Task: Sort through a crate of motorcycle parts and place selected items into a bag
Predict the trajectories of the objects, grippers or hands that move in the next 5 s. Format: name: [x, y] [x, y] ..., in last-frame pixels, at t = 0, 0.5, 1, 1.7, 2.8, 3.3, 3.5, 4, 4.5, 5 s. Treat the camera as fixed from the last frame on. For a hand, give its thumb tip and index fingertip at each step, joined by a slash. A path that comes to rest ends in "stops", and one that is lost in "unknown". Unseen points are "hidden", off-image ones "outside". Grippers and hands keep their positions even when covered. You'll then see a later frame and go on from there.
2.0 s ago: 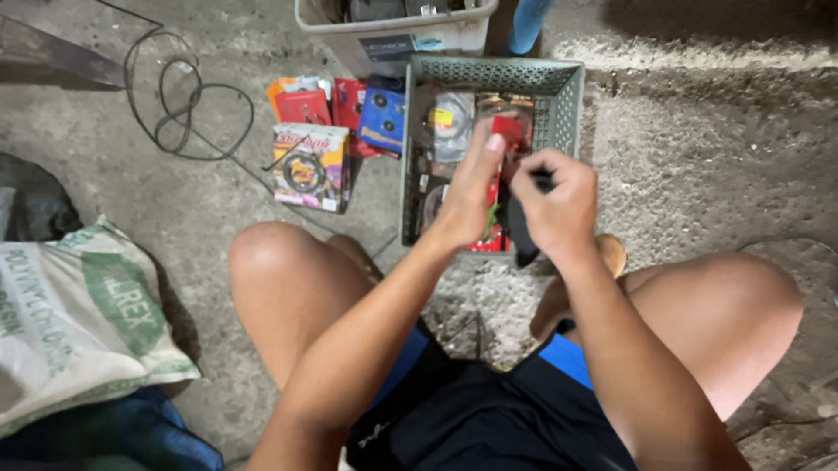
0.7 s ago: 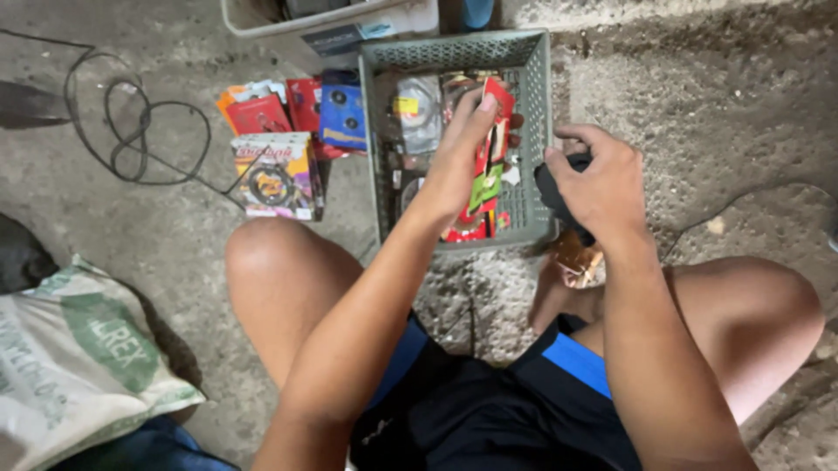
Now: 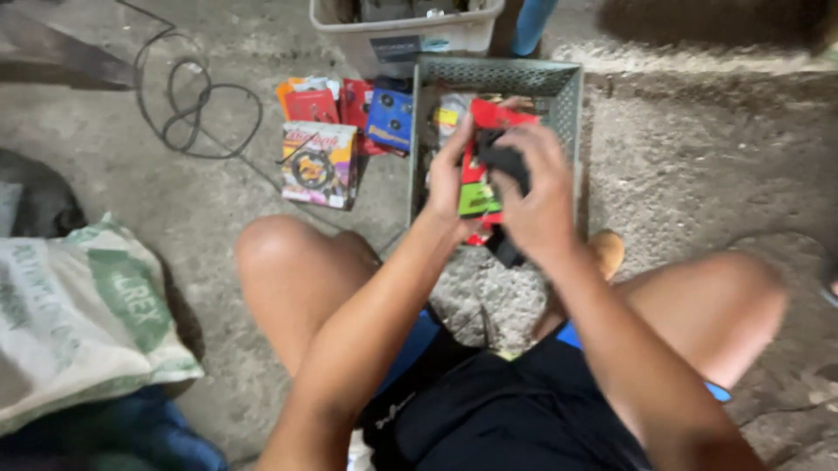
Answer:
red and green parts packet with black back: [490, 160] [498, 156] [484, 158] [480, 151] [486, 150] [491, 154] [492, 159] [493, 164] [502, 168] [506, 173]
black cloth: [505, 170] [488, 210] [495, 196] [490, 195] [504, 208] [503, 208] [521, 198] [518, 205] [509, 202] [528, 192]
left hand: [463, 107]/[502, 101] [476, 104]/[501, 116] [459, 137]/[488, 151] [458, 109]/[487, 126] [455, 105]/[493, 109] [463, 114]/[499, 121] [463, 125]/[497, 132] [461, 119]/[496, 124] [476, 133]/[505, 142] [493, 132]/[523, 148]
right hand: [490, 172]/[496, 143] [469, 210]/[475, 183] [483, 203]/[494, 158] [478, 198]/[478, 172] [488, 202]/[495, 185] [486, 207]/[488, 189] [518, 177]/[526, 158] [507, 183]/[511, 169] [494, 204]/[499, 185] [518, 175]/[521, 159]

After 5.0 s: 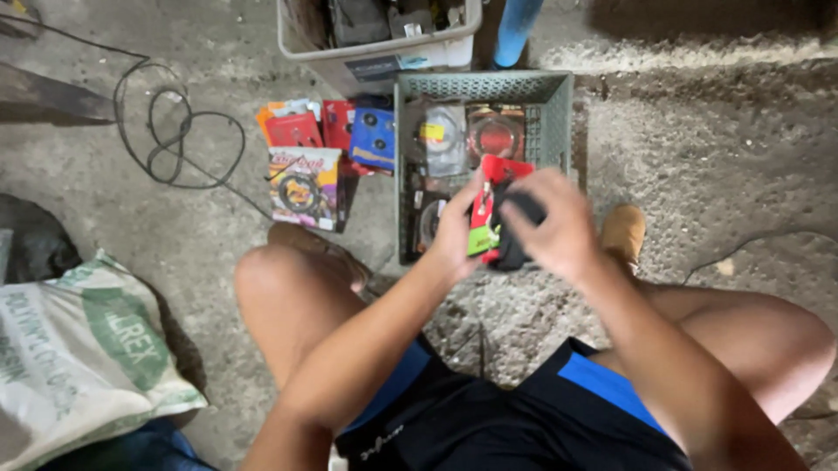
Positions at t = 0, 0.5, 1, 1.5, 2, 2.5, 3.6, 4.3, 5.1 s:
red and green parts packet with black back: [492, 207] [490, 207] [489, 216] [483, 208] [472, 195] [487, 211] [488, 212] [466, 208] [484, 207]
black cloth: [516, 225] [504, 232] [495, 241] [496, 268] [552, 206] [497, 245] [490, 256] [508, 235] [497, 244]
left hand: [475, 167]/[508, 179] [496, 178]/[501, 155] [457, 176]/[514, 160] [456, 178]/[478, 180] [434, 164]/[484, 156] [456, 179]/[503, 192] [455, 169]/[499, 186] [433, 157]/[476, 170] [472, 181]/[475, 182]
right hand: [505, 207]/[507, 191] [479, 234]/[500, 210] [484, 221]/[495, 216] [507, 220]/[505, 216] [550, 184]/[557, 170] [476, 230]/[480, 215] [473, 253]/[476, 241] [511, 248]/[509, 237] [509, 216]/[514, 196]

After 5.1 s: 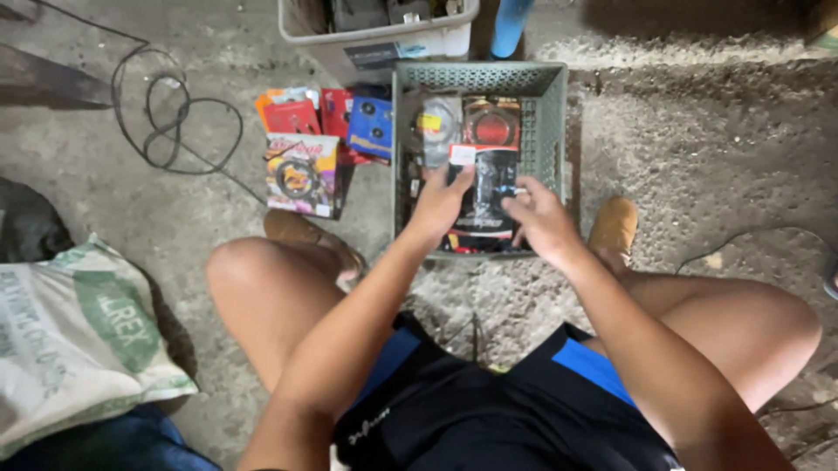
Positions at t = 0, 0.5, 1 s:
red and green parts packet with black back: [482, 192] [495, 174] [466, 143]
left hand: [470, 165]/[474, 168] [472, 186]/[474, 172] [449, 153]/[443, 144]
right hand: [506, 202]/[511, 184] [515, 191]/[526, 174] [479, 165]/[493, 149]

